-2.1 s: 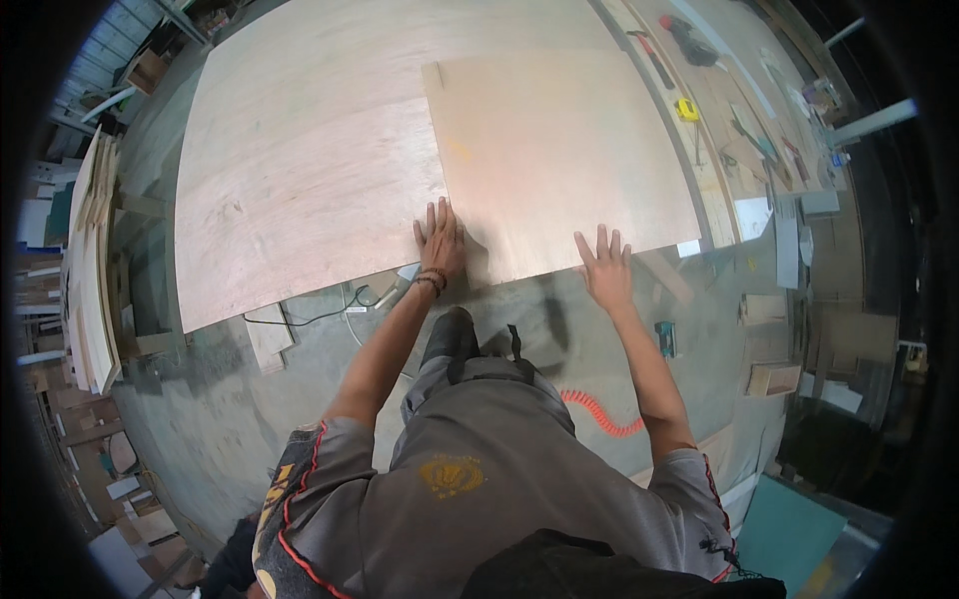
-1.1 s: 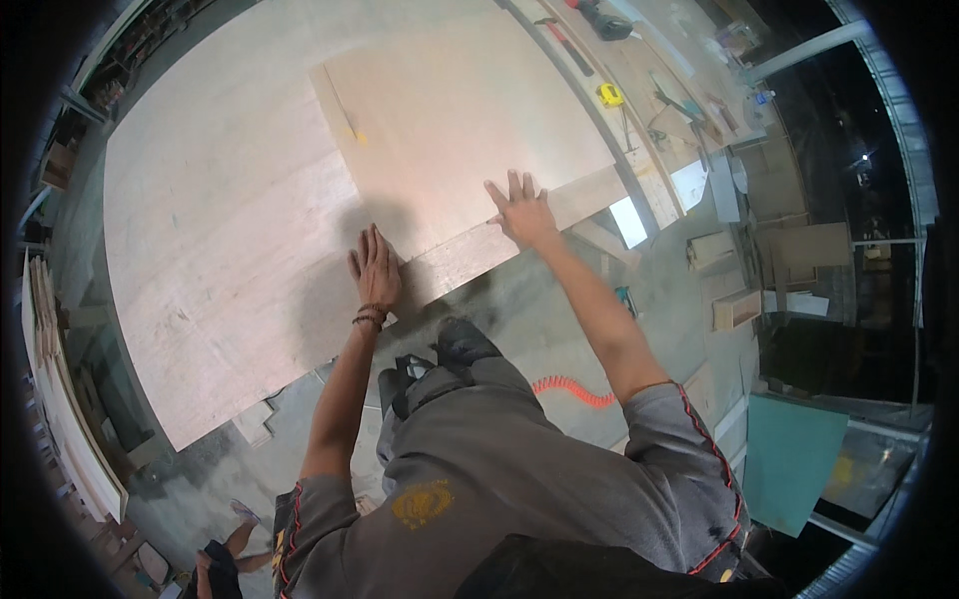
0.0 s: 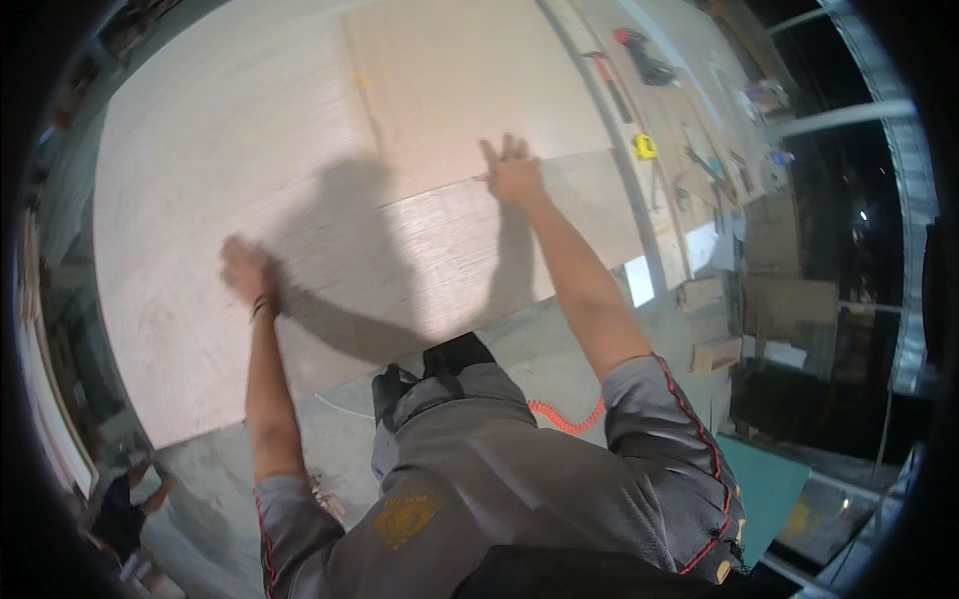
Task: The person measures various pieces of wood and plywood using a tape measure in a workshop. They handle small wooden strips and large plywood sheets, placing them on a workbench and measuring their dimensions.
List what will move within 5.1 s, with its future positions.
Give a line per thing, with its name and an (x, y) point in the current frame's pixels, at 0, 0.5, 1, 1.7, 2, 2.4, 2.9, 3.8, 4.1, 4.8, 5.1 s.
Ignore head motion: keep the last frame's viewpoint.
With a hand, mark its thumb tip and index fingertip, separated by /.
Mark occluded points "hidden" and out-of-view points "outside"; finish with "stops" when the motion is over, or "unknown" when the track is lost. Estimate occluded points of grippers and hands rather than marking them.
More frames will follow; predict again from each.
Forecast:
square plywood panel: (472, 87) (465, 74) (444, 31) (407, 26) (414, 30) (413, 28) (412, 31) (423, 29) (419, 36) (415, 23) (423, 8)
narrow plywood offcut strip: (360, 102) (360, 102) (360, 102) (360, 102) (284, 61) (268, 62) (203, 326) (295, 482) hidden hidden hidden
left hand: (255, 246)/(233, 238) (220, 280)/(200, 278) (217, 281)/(198, 280) (297, 141)/(281, 117) (280, 115)/(268, 93) (263, 120)/(248, 112) (267, 382)/(260, 399) (313, 468)/(308, 502) (227, 177)/(221, 175) (302, 25)/(300, 56) (292, 20)/(271, 60)
right hand: (482, 176)/(485, 141) (479, 151)/(479, 117) (451, 83)/(453, 55) (509, 37)/(527, 35) (513, 45)/(529, 46) (514, 44)/(528, 45) (514, 45)/(530, 47) (521, 46)/(533, 45) (513, 48)/(527, 49) (527, 16)/(521, 35) (552, 26)/(564, 46)

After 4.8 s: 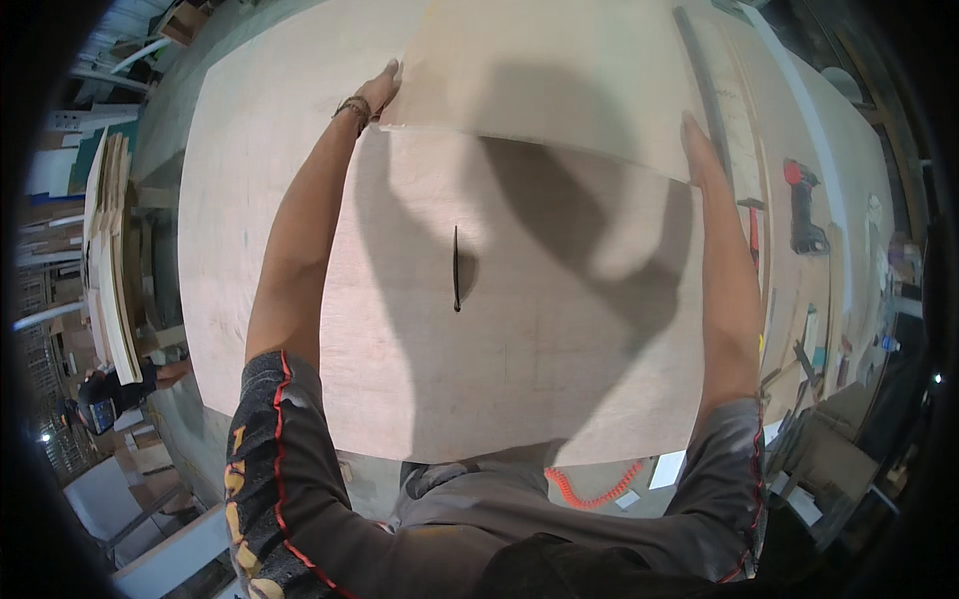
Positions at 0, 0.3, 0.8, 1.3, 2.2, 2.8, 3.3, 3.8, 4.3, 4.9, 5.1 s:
square plywood panel: (547, 78) (550, 88) (587, 475) (478, 556) (526, 474) (713, 457) stops
left hand: (398, 62)/(400, 93) (350, 101)/(340, 132) (328, 478)/(333, 452) (445, 502)/(420, 471) (513, 439)/(501, 426) (473, 455)/(476, 435) (506, 524)/(509, 517) (666, 460)/(659, 456) (741, 415)/(739, 396) (753, 400)/(766, 373) (752, 399)/(766, 369)
right hand: (687, 111)/(675, 128) (713, 156)/(719, 177) (618, 538)/(598, 514) (439, 593)/(423, 579) (498, 518)/(483, 510) (476, 507)/(473, 501) (464, 516)/(463, 512) (560, 538)/(552, 539) (715, 450)/(709, 449) (748, 399)/(743, 402) (748, 399)/(743, 404)

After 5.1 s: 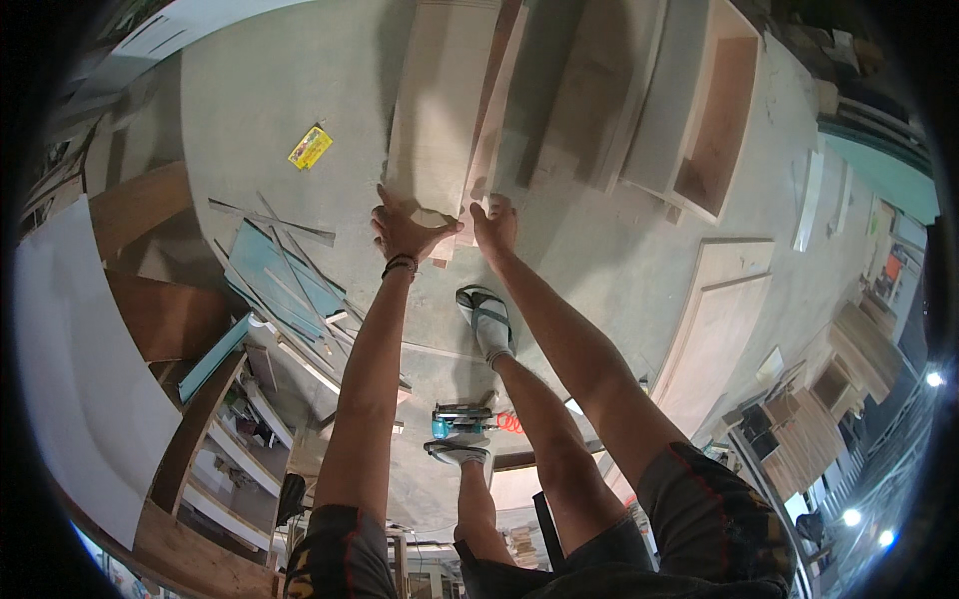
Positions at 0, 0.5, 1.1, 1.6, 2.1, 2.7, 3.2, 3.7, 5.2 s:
stack of plywood boards: (441, 108) (388, 168) (342, 237) (338, 234) (351, 233) (349, 235) (348, 240) (342, 242) (372, 540)
reddish plywood board: hidden hidden hidden hidden hidden hidden (459, 126) (454, 129) (365, 499)
left hand: (458, 228)/(377, 188) (391, 227)/(372, 255) (371, 293)/(374, 313) (359, 293)/(369, 306) (374, 283)/(382, 289) (363, 289)/(374, 291) (343, 297)/(365, 281) (382, 293)/(381, 288) (459, 569)/(422, 522)
right hand: (470, 206)/(494, 195) (463, 189)/(490, 180) (419, 184)/(487, 174) (508, 200)/(526, 188) (424, 246)/(436, 219) (466, 181)/(481, 189) (440, 260)/(446, 256) (436, 193)/(493, 185) (532, 536)/(547, 514)

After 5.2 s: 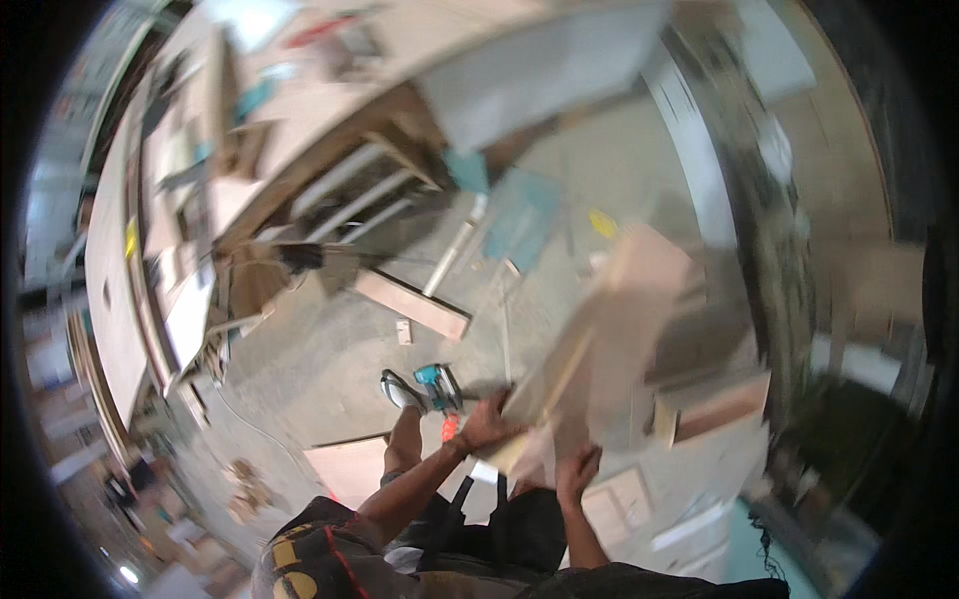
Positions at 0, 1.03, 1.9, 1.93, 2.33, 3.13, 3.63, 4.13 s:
stack of plywood boards: (562, 359) (187, 504) (181, 485) (178, 484) (171, 473) (197, 496) (168, 469) (126, 381)
reddish plywood board: (614, 344) (113, 334) (151, 289) (152, 287) (152, 295) (196, 376) hidden hidden
left hand: (529, 430)/(511, 390) (208, 526)/(218, 523) (186, 497)/(204, 496) (182, 496)/(200, 494) (177, 488)/(191, 486) (197, 505)/(212, 503) (180, 476)/(190, 476) (133, 394)/(145, 379)
right hand: (580, 446)/(582, 447) (113, 302)/(124, 275) (146, 251)/(157, 233) (147, 250)/(159, 231) (137, 268)/(149, 253) (205, 364)/(215, 355) (161, 470)/(169, 453) (120, 385)/(121, 361)

